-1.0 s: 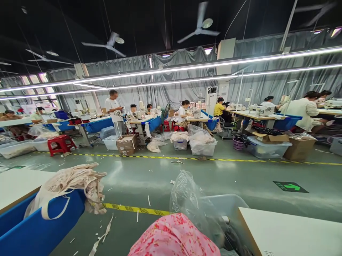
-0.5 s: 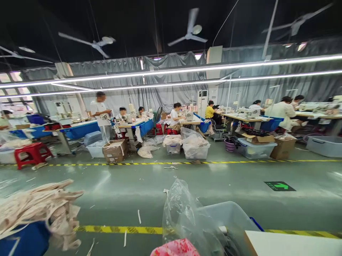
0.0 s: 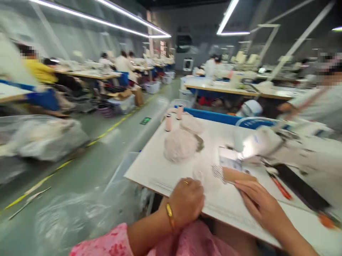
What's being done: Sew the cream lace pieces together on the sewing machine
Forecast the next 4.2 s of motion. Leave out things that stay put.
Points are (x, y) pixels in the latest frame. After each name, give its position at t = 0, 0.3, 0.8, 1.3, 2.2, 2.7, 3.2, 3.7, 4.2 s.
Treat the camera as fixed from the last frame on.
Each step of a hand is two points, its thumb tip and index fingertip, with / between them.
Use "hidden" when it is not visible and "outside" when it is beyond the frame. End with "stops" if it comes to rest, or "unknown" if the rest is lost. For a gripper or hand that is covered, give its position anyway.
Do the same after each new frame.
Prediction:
cream lace piece: (207, 176) (209, 177) (222, 192) (226, 192) hidden hidden (225, 182) (229, 180) (230, 180)
left hand: (205, 199)/(204, 195) (201, 198)/(206, 192) (216, 187)/(220, 186) (227, 180)/(227, 180) unknown
right hand: (239, 191)/(233, 183) (237, 192)/(227, 183) (238, 198)/(226, 193) (237, 197)/(227, 191) unknown

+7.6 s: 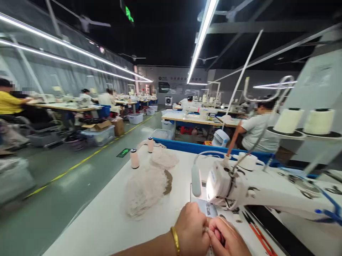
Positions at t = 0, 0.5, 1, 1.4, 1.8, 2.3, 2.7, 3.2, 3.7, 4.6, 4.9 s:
cream lace piece: (208, 238) (205, 241) (208, 237) (211, 228) (211, 223) (211, 221) (211, 219) (211, 216) (209, 214) (209, 207) (209, 211)
left hand: (205, 235)/(202, 234) (206, 219)/(206, 224) (207, 222)/(204, 232) (212, 225)/(208, 229) (210, 220)/(209, 223) (209, 218)/(209, 219) (209, 217)/(210, 218) (209, 216)/(210, 217) (210, 227)/(207, 232) (205, 208)/(209, 214) (205, 216)/(210, 222)
right hand: (208, 227)/(213, 238) (214, 221)/(217, 229) (216, 223)/(212, 228) (221, 224)/(213, 224) (222, 218)/(213, 219) (222, 216)/(214, 217) (223, 216)/(216, 219) (223, 215)/(214, 214) (221, 223)/(214, 225) (219, 210)/(217, 217) (219, 220)/(217, 230)

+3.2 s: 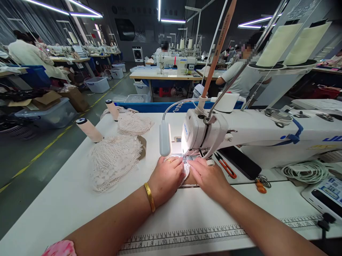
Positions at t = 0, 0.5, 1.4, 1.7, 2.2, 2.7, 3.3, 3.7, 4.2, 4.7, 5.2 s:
cream lace piece: (185, 169) (183, 168) (183, 162) (183, 165) (181, 164) (180, 161) (180, 158) (179, 156) (179, 164) (184, 180) (189, 166)
left hand: (183, 170)/(184, 169) (184, 178)/(181, 183) (179, 164)/(184, 167) (179, 171)/(184, 174) (181, 176)/(185, 181) (181, 172)/(185, 174) (180, 171)/(185, 173) (179, 169)/(182, 175) (176, 163)/(177, 166) (173, 165)/(178, 169) (182, 174)/(187, 177)
right hand: (196, 164)/(188, 165) (194, 172)/(188, 175) (192, 163)/(190, 168) (192, 171)/(191, 178) (195, 174)/(188, 178) (195, 170)/(189, 172) (195, 169)/(188, 169) (194, 170)/(188, 169) (189, 176)/(181, 170) (196, 171)/(190, 173) (197, 174)/(186, 175)

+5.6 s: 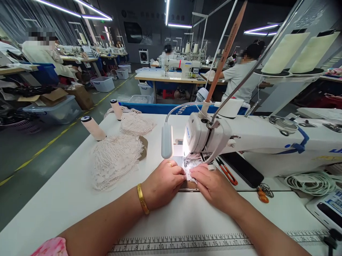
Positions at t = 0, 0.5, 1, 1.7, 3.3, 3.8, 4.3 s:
cream lace piece: (191, 168) (191, 167) (192, 167) (189, 163) (170, 129) (155, 128) (140, 128)
left hand: (184, 177)/(188, 182) (182, 176)/(187, 179) (182, 177)/(187, 180) (179, 170)/(184, 173) (176, 123)/(173, 124) unknown
right hand: (200, 178)/(190, 179) (201, 176)/(189, 174) (202, 174)/(190, 173) (200, 175)/(186, 172) (195, 176)/(186, 173) unknown

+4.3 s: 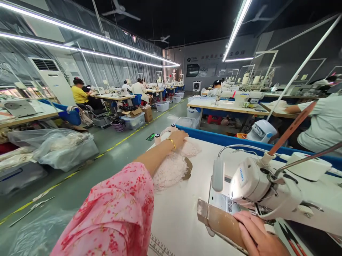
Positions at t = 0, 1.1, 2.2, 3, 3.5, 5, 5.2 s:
cream lace piece: (170, 171) (166, 174) outside (230, 245) (230, 246) (234, 243) (233, 243)
left hand: (188, 141)/(187, 138) (170, 177)/(170, 182) (246, 248)/(228, 221) (231, 222)/(229, 225) (233, 226)/(235, 226) (230, 218)/(228, 225) (230, 218)/(229, 222)
right hand: (244, 228)/(233, 217) (242, 225)/(233, 221) (236, 245)/(245, 251) (238, 226)/(239, 234) (241, 229)/(240, 234) (241, 221)/(235, 216) (242, 223)/(232, 220)

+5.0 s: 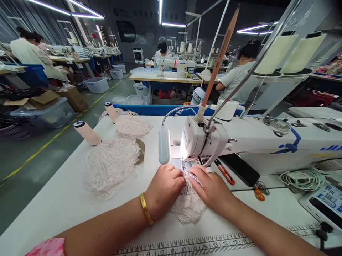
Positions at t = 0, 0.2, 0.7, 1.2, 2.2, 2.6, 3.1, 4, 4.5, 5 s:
cream lace piece: (189, 199) (188, 199) (190, 193) (190, 192) (187, 174) (186, 171) (187, 175) (189, 171) (187, 168) (185, 165)
left hand: (184, 180)/(184, 186) (184, 180)/(184, 183) (184, 181)/(186, 177) (183, 181)/(183, 180) (177, 185)/(179, 191) (178, 177)/(179, 177) (186, 185)/(183, 190) (182, 177)/(183, 180) (186, 177)/(184, 183) (180, 180)/(184, 182)
right hand: (192, 177)/(187, 175) (192, 178)/(186, 180) (196, 173)/(187, 172) (195, 172)/(186, 167) (192, 186)/(190, 190) (194, 169)/(191, 173) (191, 182)/(191, 188) (189, 182)/(187, 176) (195, 177)/(186, 181) (197, 180)/(185, 181)

